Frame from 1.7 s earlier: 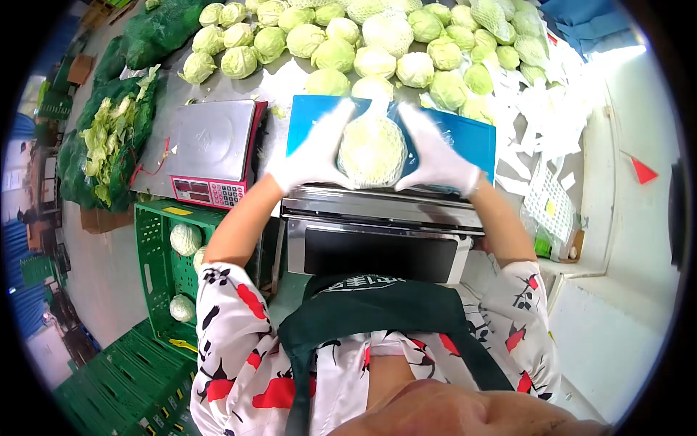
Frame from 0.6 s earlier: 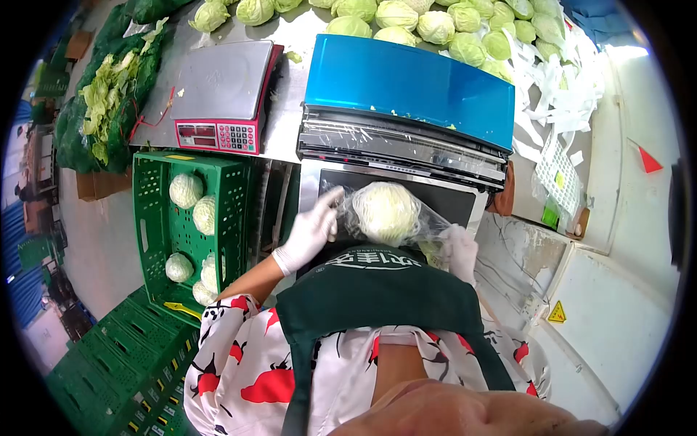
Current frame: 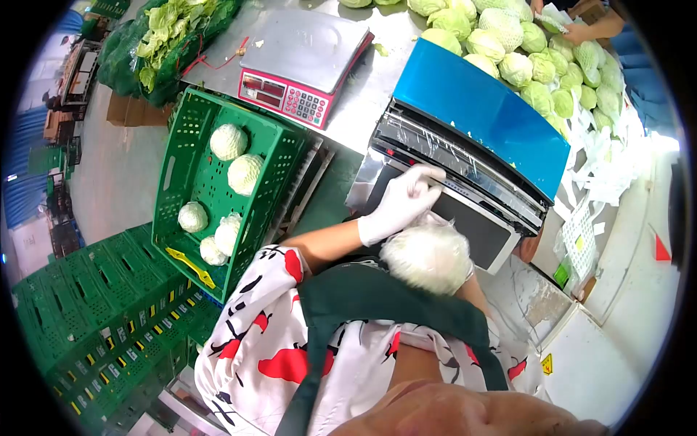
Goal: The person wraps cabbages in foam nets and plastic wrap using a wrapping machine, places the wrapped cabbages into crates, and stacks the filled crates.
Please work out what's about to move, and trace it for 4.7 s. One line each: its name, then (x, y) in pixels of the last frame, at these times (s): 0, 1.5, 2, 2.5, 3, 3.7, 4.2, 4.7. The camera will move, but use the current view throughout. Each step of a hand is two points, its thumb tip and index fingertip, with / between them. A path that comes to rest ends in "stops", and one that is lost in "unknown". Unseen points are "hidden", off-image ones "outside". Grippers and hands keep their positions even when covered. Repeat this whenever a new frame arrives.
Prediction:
netted cabbage: (427, 258) hidden hidden hidden (222, 198) stops
large netted cabbage: (499, 27) (499, 27) (508, 28) (567, 60) (551, 118) (551, 118) (504, 140) (441, 237)
left hand: (434, 199)/(437, 180) (319, 13)/(308, 1) (506, 27)/(488, 20) (529, 78)/(518, 40) (453, 115)/(450, 64) (484, 116)/(479, 44) (508, 135)/(499, 109) (436, 213)/(433, 229)
right hand: (423, 222)/(417, 225) (520, 28)/(516, 34) (519, 20)/(509, 23) (562, 86)/(554, 78) (534, 169)/(552, 170) (583, 205)/(598, 172) (527, 160)/(521, 139) (471, 251)/(459, 237)

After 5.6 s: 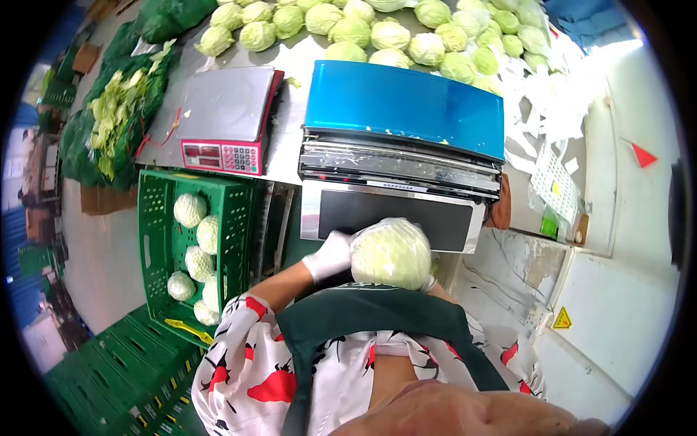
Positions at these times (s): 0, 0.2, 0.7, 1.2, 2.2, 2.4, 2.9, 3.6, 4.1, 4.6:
large netted cabbage: (390, 256) (402, 254) (204, 234) (169, 249) stops
netted cabbage: outside outside outside outside (415, 93) (426, 124) (435, 112) (434, 104) (422, 228) (397, 227)
left hand: (368, 254)/(372, 240) (377, 198)/(372, 176) (180, 237)/(190, 217) (149, 243)/(160, 249) (404, 72)/(384, 42) (427, 121)/(407, 75) (341, 152)/(324, 121) (425, 129)/(428, 63) (408, 213)/(405, 227) (352, 246)/(358, 222)
right hand: (387, 240)/(381, 241) (386, 213)/(382, 203) (413, 92)/(410, 87) outside (431, 45)/(412, 42) (444, 93)/(444, 85) (467, 169)/(485, 161) (443, 131)/(456, 78) (447, 225)/(431, 219) (426, 251)/(426, 233)

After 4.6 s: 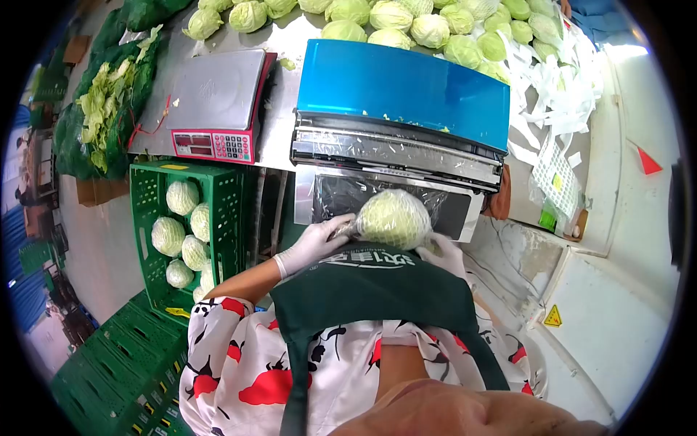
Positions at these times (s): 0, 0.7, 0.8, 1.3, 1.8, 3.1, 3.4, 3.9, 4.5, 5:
netted cabbage: (196, 252) (196, 252) (196, 252) (196, 252) (196, 252) (204, 340) (218, 386) (214, 409) (229, 433) (231, 431)
large netted cabbage: (168, 235) (168, 235) (168, 235) (168, 235) (168, 235) (178, 322) (193, 373) (194, 400) (214, 425) (220, 424)
netted cabbage: (392, 219) (379, 241) (375, 252) (262, 275) (157, 269) (183, 325) (201, 378) (196, 399) (224, 424) (233, 421)
green plastic crate with yellow latches: (187, 238) (187, 238) (187, 238) (187, 238) (187, 238) (204, 329) (215, 376) (211, 401) (227, 425) (230, 422)
left hand: (346, 238)/(353, 214) (347, 247)/(351, 238) (346, 232)/(349, 224) (233, 252)/(251, 239) (184, 312)/(182, 299) (204, 386)/(211, 380) (223, 419)/(226, 413) (223, 428)/(228, 425) outside outside
right hand: (420, 245)/(422, 226) (372, 244)/(373, 241) (363, 236)/(361, 231) (289, 253)/(289, 230) (222, 268)/(221, 261) (144, 256)/(151, 254) (163, 331)/(168, 331) (167, 377)/(168, 377) (206, 417)/(210, 418) (223, 416)/(226, 416)

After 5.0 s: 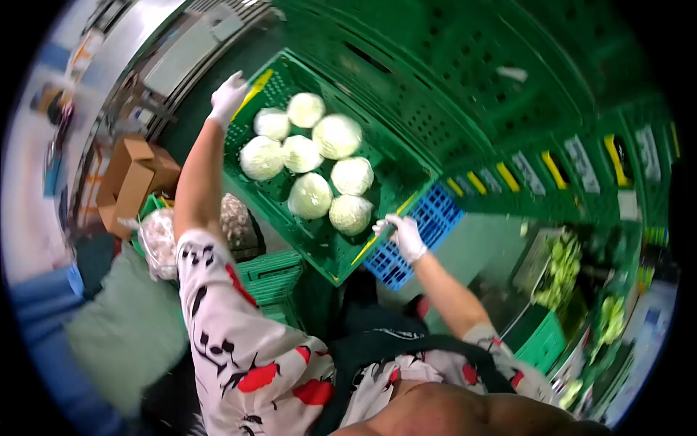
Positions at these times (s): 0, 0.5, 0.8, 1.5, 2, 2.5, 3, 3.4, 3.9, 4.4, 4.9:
netted cabbage: (301, 154) (328, 158) (338, 173) hidden hidden hidden hidden hidden hidden hidden hidden
large netted cabbage: (337, 136) (364, 141) (372, 153) hidden hidden hidden hidden hidden hidden hidden hidden
netted cabbage: (351, 214) (342, 231) (349, 224) hidden hidden hidden hidden hidden hidden hidden hidden
green plastic crate with yellow latches: (325, 166) (353, 181) (457, 253) stops
green folding crate with yellow latches: (539, 340) (539, 340) (539, 340) (539, 340) (539, 340) (527, 353) (530, 353) (528, 358) (539, 363) (512, 351) (533, 364)
left hand: (245, 85)/(240, 75) (347, 279)/(336, 261) (340, 266)/(326, 251) (474, 345)/(481, 330) (520, 374)/(525, 368) (534, 368)/(539, 358) (537, 366)/(541, 359) (545, 370)/(550, 363) (571, 359)/(579, 354) (508, 378)/(515, 375) (532, 375)/(530, 375)
right hand: (389, 214)/(384, 220) (378, 211)/(375, 218) (417, 232)/(406, 237) (478, 392)/(472, 388) (483, 395)/(479, 393) (526, 381)/(523, 381) (536, 371)/(537, 370) (525, 379)/(533, 372) (534, 394)/(533, 392) (527, 369)/(531, 369) (553, 400)/(554, 400)

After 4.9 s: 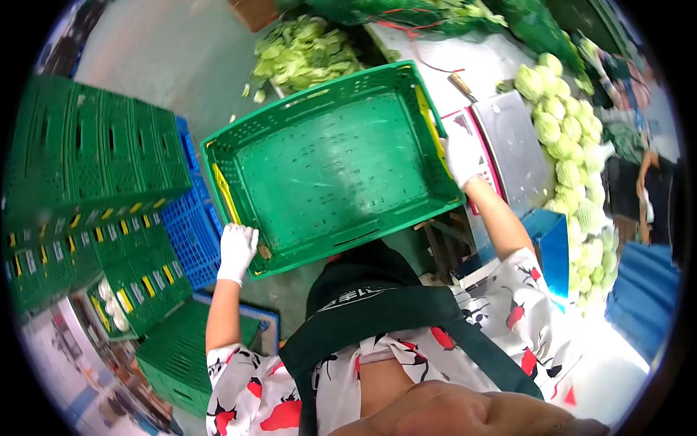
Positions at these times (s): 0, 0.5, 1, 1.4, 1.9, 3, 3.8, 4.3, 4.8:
green folding crate with yellow latches: (332, 169) (387, 127) stops
netted cabbage: hidden (580, 166) (580, 166) (580, 166) (585, 168) (557, 216) (559, 218) (527, 266) (515, 260)
left hand: (256, 229)/(248, 237) (433, 221)/(439, 216) (542, 187)/(545, 179) (577, 156)/(568, 153) (588, 160)/(583, 163) (536, 201)/(544, 183) (560, 222)/(581, 203) (548, 254)/(533, 252) (513, 243)/(524, 241)
right hand: (446, 136)/(450, 134) (489, 204)/(494, 200) (582, 218)/(577, 217) (594, 173)/(586, 172) (591, 181)/(599, 178) (551, 258)/(554, 256) (567, 236)/(584, 217) (554, 268)/(541, 261) (525, 284)/(525, 280)

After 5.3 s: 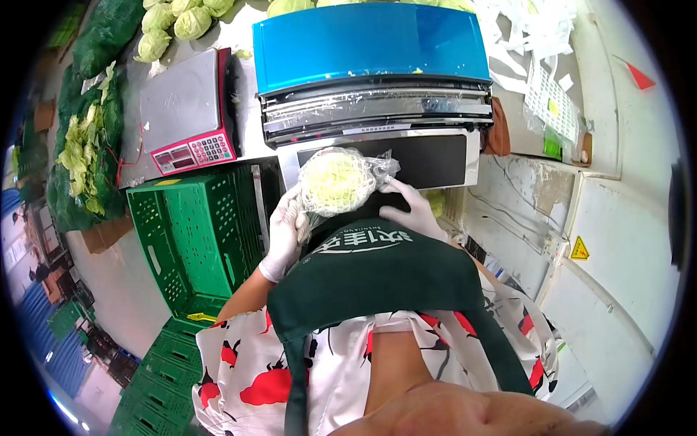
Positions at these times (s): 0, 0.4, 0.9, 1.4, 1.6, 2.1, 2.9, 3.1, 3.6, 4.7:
netted cabbage: (337, 182) (335, 181) (351, 204) (305, 197) (182, 213) (180, 196) stops
two cabbages in one foam net: outside outside outside outside outside outside outside outside (374, 33) (373, 18)
left hand: (296, 199)/(306, 187) (286, 197)/(299, 187) (335, 216)/(338, 208) (260, 179)/(290, 165) (157, 227)/(167, 201) (145, 81)/(132, 81) outside outside (305, 68)/(268, 37) (351, 45)/outside
right hand: (384, 213)/(390, 181) (398, 169)/(393, 177) (350, 200)/(339, 200) (376, 91)/(381, 87) outside outside outside outside (436, 57)/(460, 21) (407, 49)/(418, 4)

